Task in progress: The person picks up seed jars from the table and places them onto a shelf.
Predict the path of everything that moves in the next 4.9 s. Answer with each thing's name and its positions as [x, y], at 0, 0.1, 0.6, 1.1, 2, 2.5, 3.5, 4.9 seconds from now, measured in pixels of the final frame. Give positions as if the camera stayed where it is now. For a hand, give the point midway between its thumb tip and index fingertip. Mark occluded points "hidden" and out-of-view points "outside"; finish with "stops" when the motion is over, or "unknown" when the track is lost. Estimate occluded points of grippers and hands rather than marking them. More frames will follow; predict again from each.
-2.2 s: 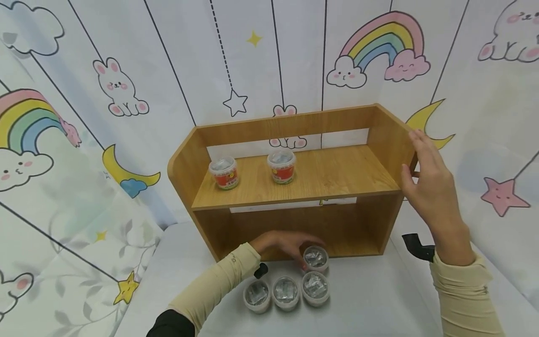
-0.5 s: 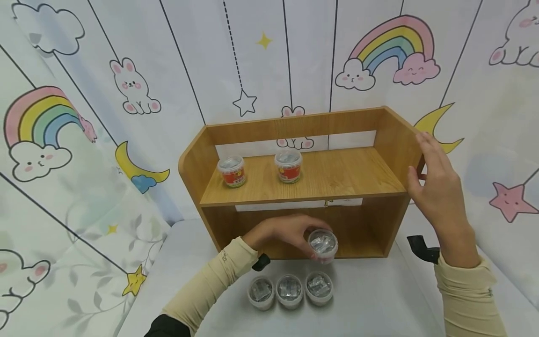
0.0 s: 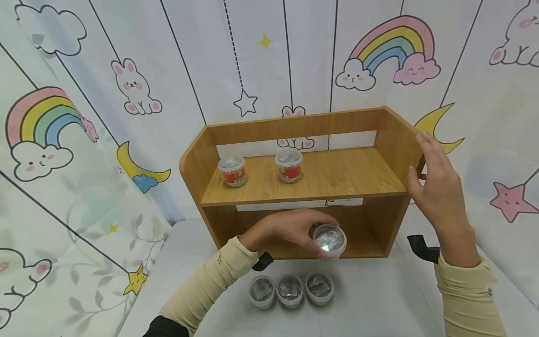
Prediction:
clear seed jar with red label: [329, 242] [331, 241] [337, 231] [346, 214] [355, 175] [361, 162] stops
left hand: [334, 245] [334, 244] [340, 233] [350, 215] [360, 173] [364, 160] [365, 160] [347, 158]

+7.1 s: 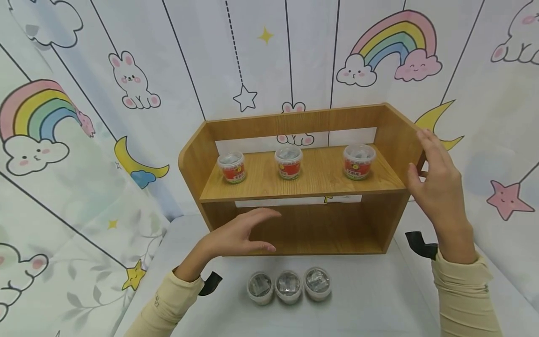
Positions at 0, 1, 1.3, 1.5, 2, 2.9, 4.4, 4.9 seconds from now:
clear seed jar with yellow label: [260, 287] [260, 287] [260, 287] [260, 287] [261, 288] [258, 279] [255, 229] [254, 224]
left hand: [279, 234] [266, 277] [266, 283] [266, 286] [263, 288] [261, 277] [259, 227] [259, 222]

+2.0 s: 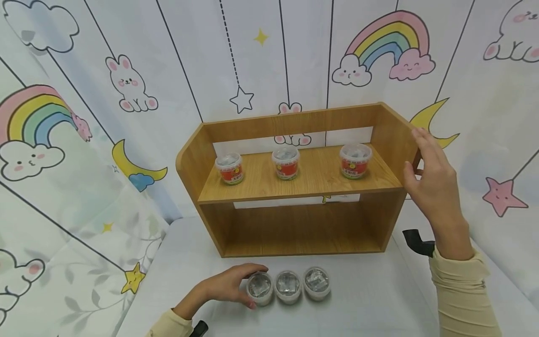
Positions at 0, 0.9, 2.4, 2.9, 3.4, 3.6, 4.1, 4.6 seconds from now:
clear seed jar with yellow label: [260, 288] [257, 280] [254, 229] [253, 225] [251, 228] stops
left hand: [263, 289] [260, 278] [257, 228] [257, 222] [257, 223] [257, 224] stops

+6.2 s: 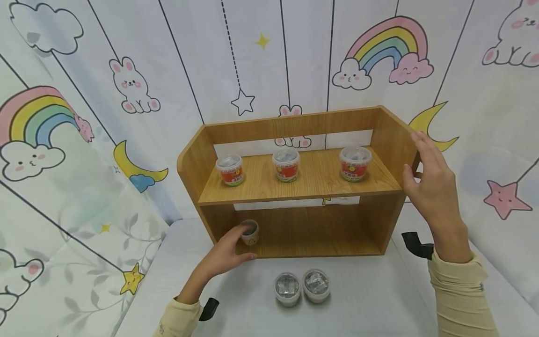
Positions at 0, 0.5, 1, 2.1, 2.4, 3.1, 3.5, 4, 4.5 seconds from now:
clear seed jar with yellow label: [287, 288] [287, 288] [287, 288] [287, 289] [288, 289] [288, 276] [291, 258] [293, 241] [294, 230]
left hand: [255, 242] [266, 260] [277, 274] [290, 288] [290, 289] [290, 275] [293, 258] [294, 240] [295, 229]

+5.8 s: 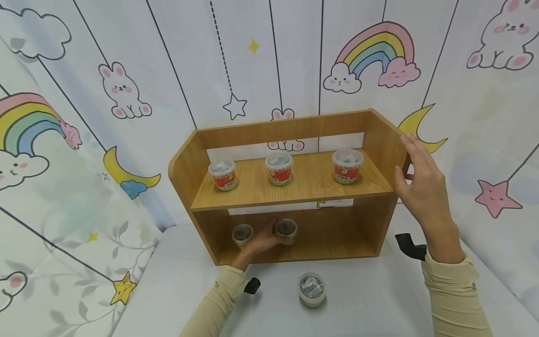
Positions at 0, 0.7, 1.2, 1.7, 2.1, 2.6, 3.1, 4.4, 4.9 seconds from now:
clear seed jar with yellow label: [312, 289] [312, 289] [312, 289] [312, 289] [312, 289] [312, 289] [312, 289] [314, 285] [324, 266]
left hand: [288, 228] [289, 228] [286, 226] [285, 230] [286, 240] [292, 255] [303, 275] [318, 285] [328, 267]

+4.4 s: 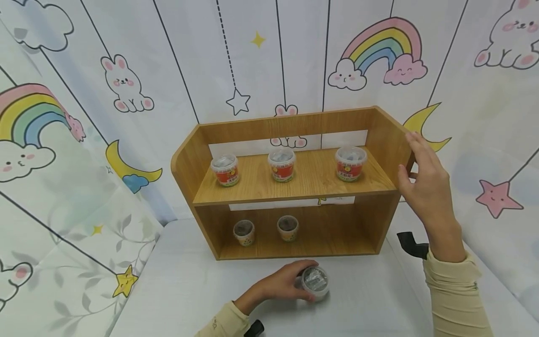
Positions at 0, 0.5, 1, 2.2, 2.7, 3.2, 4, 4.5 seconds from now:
clear seed jar with yellow label: [315, 282] [325, 263] [332, 245] [339, 223] stops
left hand: [318, 282] [329, 264] [335, 245] [345, 220] [347, 221] [347, 222] [328, 229] [306, 248]

